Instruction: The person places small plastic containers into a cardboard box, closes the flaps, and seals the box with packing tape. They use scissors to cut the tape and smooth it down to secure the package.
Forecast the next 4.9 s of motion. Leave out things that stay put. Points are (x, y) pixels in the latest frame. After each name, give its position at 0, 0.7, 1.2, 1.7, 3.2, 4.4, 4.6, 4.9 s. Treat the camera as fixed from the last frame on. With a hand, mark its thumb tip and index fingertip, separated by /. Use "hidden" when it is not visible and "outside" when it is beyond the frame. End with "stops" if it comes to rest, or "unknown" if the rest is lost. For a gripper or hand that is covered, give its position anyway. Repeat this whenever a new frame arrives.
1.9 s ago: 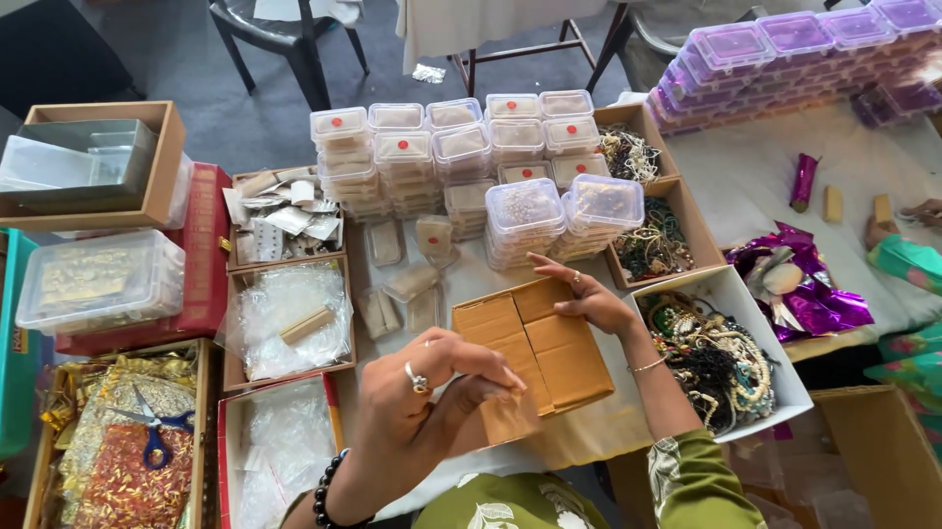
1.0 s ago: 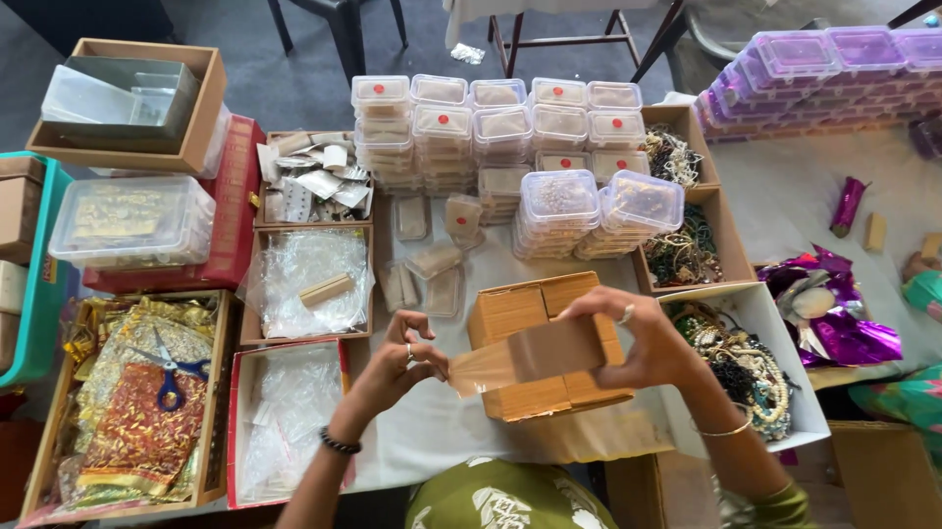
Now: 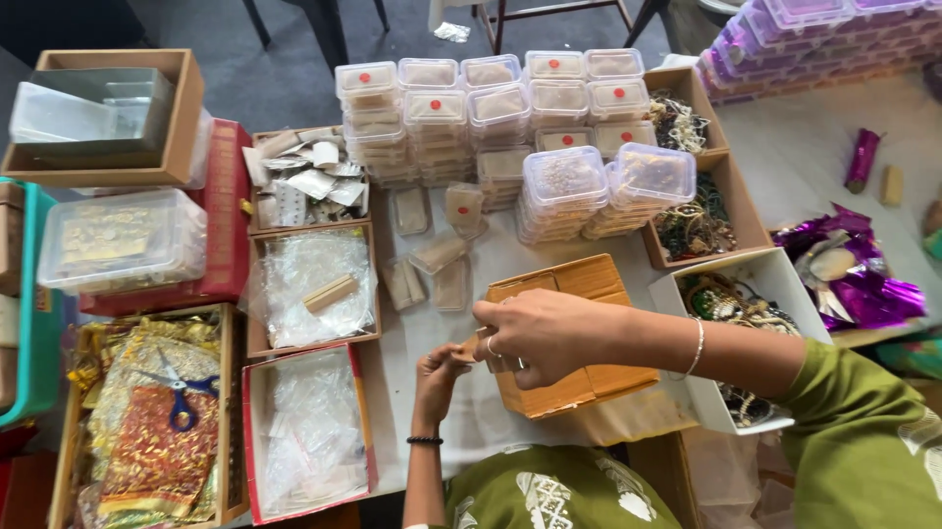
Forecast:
small brown cardboard box: (571, 335) (571, 335) (571, 335) (571, 335) (579, 311) (544, 348) stops
roll of brown packing tape: (508, 353) hidden hidden hidden (606, 304) (580, 342) stops
left hand: (460, 360)/(464, 353) (428, 360)/(424, 347) (452, 364)/(457, 351) (483, 354)/(487, 348) (572, 349)/(489, 313) (539, 388)/(467, 348) (539, 385)/(469, 346) (566, 398)/(556, 384)
right hand: (524, 378)/(495, 364) (512, 392)/(495, 383) (517, 378)/(501, 370) (501, 391)/(486, 371) (611, 318)/(615, 277) (610, 352)/(608, 298) (602, 339)/(607, 300) (600, 341)/(602, 298)

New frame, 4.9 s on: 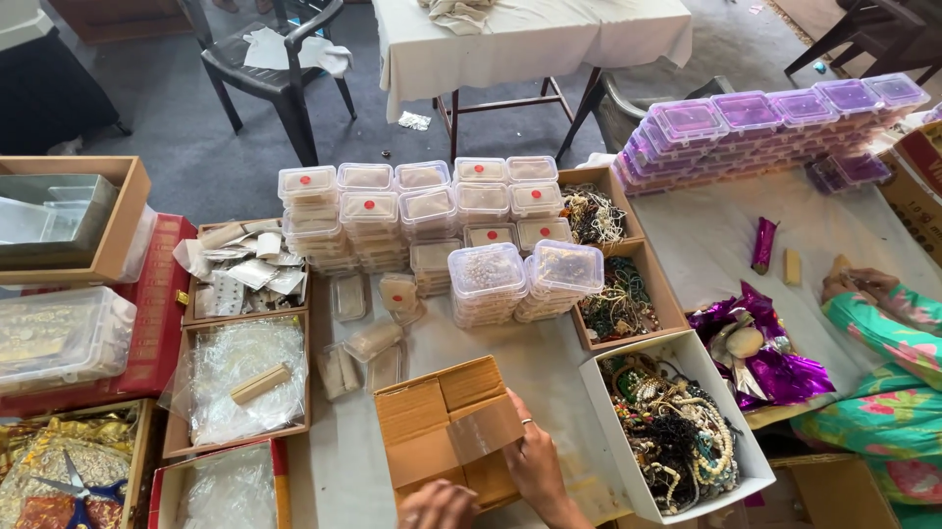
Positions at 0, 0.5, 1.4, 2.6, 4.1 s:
roll of brown packing tape: (486, 431) (488, 428) (545, 402) (562, 400) (540, 411)
left hand: (475, 493)/(461, 479) (480, 500)/(488, 465) (475, 502)/(488, 462) (472, 482)/(416, 436) (542, 453)/(529, 403)
right hand: (507, 432)/(510, 387) (502, 428)/(509, 388) (564, 388)/(569, 377) (579, 390)/(583, 375) (555, 424)/(560, 401)

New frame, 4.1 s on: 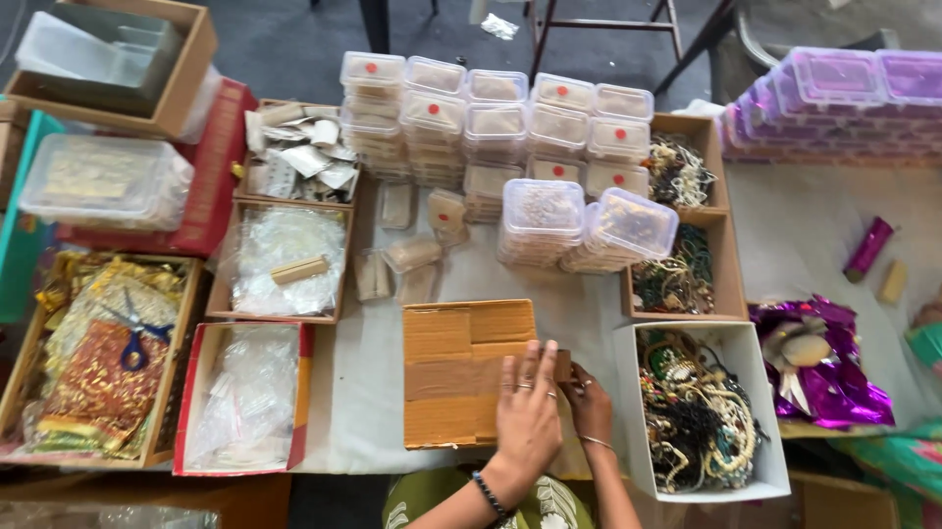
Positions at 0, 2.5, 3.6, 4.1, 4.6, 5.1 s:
roll of brown packing tape: (556, 366) hidden (532, 339) (532, 352) (533, 353) (538, 333)
blue-handled scissors: (135, 331) (173, 296) (546, 440) (543, 407) (539, 394) (536, 405)
left hand: (551, 411)/(548, 360) (170, 283)/(175, 274) (553, 331)/(535, 318) (536, 347)/(529, 336) (532, 346)/(529, 336) (538, 329)/(540, 321)
right hand: (569, 382)/(579, 361) (536, 403)/(523, 387) (551, 442)/(529, 440) (550, 409)/(528, 421) (547, 401)/(527, 406) (535, 413)/(524, 415)

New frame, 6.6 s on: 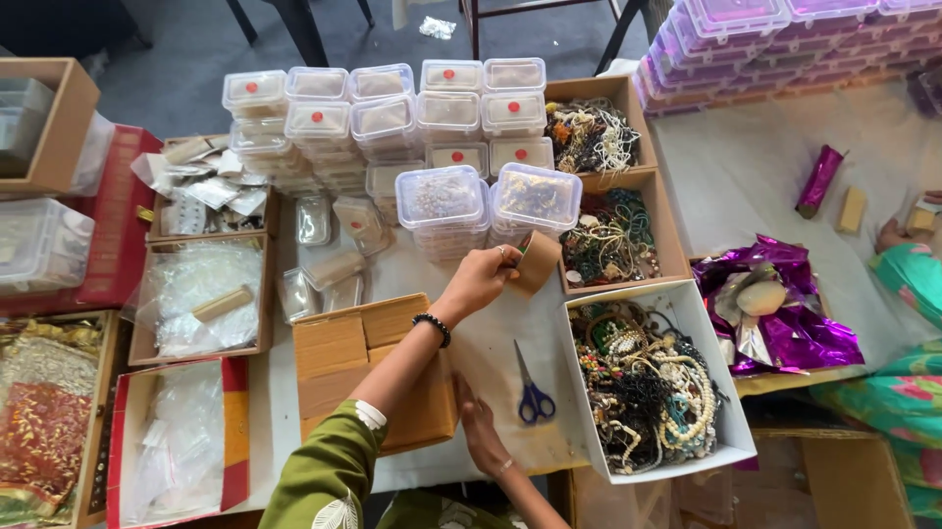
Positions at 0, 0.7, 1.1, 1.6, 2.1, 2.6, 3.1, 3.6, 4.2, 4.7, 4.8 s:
small brown cardboard box: (372, 378) (372, 378) (372, 378) (372, 378) (373, 370) (390, 365) (404, 360) (378, 356) stops
roll of brown packing tape: (534, 262) (384, 327) (326, 366) (295, 408) (405, 312) (400, 270) (488, 344) (455, 372) (372, 372) (283, 352) (262, 356)
left hand: (509, 269)/(518, 257) (388, 369)/(390, 340) (368, 401)/(365, 378) (386, 477)/(370, 448) (328, 434)/(342, 404) (357, 418)/(314, 410) (345, 376)/(322, 313) (399, 398)/(365, 321) (365, 428)/(357, 389) (286, 352)/(289, 349) (280, 318)/(276, 339)
right hand: (463, 405)/(459, 368) (429, 376)/(452, 341) (372, 364)/(377, 356) (317, 368)/(308, 365) (426, 271)/(427, 271) (407, 284)/(403, 279) (465, 348)/(473, 345) (466, 359)/(467, 353) (436, 318)/(432, 316) (557, 302)/(556, 297) (561, 310)/(561, 303)

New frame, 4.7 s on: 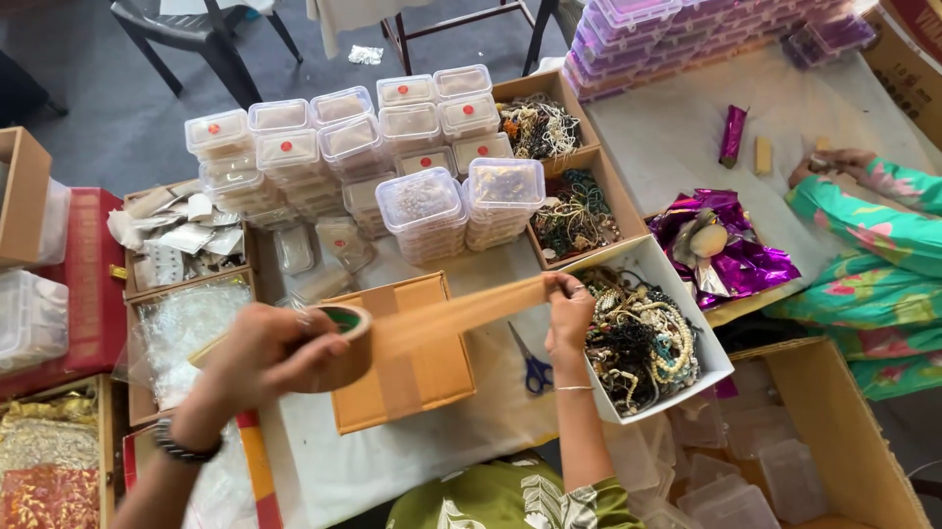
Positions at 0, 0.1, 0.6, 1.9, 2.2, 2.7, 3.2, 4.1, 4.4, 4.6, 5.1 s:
roll of brown packing tape: (333, 348) (319, 352) (510, 282) (395, 311) (344, 333) (302, 373) (303, 397) (345, 322) (297, 375) (293, 397) (295, 417)
left hand: (338, 346)/(335, 346) (331, 313)/(326, 336) (559, 210)/(498, 268) (426, 247)/(379, 290) (363, 269)/(325, 312) (305, 326)/(285, 370) (291, 375)/(303, 389) (347, 287)/(363, 294) (289, 356)/(308, 356) (278, 378)/(299, 378) (275, 404)/(296, 406)
right hand: (550, 276)/(548, 273) (553, 286)/(552, 280) (477, 333)/(477, 328) (482, 345)/(467, 339) (481, 380)/(496, 334) (461, 381)/(449, 363) (447, 368)/(441, 334) (432, 358)/(457, 313) (434, 360)/(456, 318) (438, 363)/(453, 327) (436, 356)/(443, 326)

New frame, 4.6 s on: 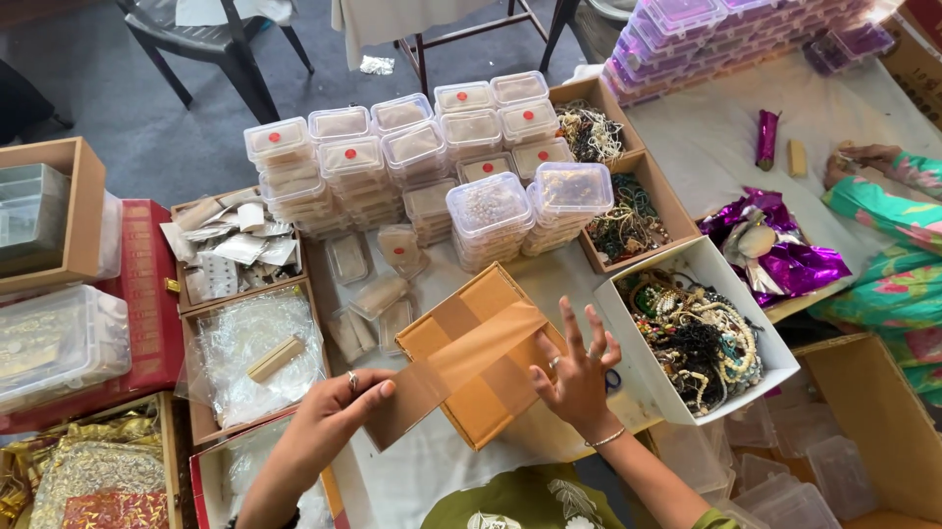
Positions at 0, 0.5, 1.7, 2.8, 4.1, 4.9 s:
small brown cardboard box: (480, 354) (480, 354) (480, 354) (468, 363) (471, 323) (477, 337)
roll of brown packing tape: (400, 407) (393, 429) (396, 430) (386, 435) (457, 432) (463, 435)
left hand: (386, 388)/(400, 387) (375, 416)/(389, 417) (383, 424)/(393, 423) (373, 428)/(384, 428) (448, 438)/(459, 442) (438, 399)/(406, 380)
right hand: (530, 367)/(538, 330) (530, 360)/(535, 329) (500, 367)/(510, 312) (452, 424)/(481, 336) (487, 402)/(452, 367) (568, 391)/(575, 346)

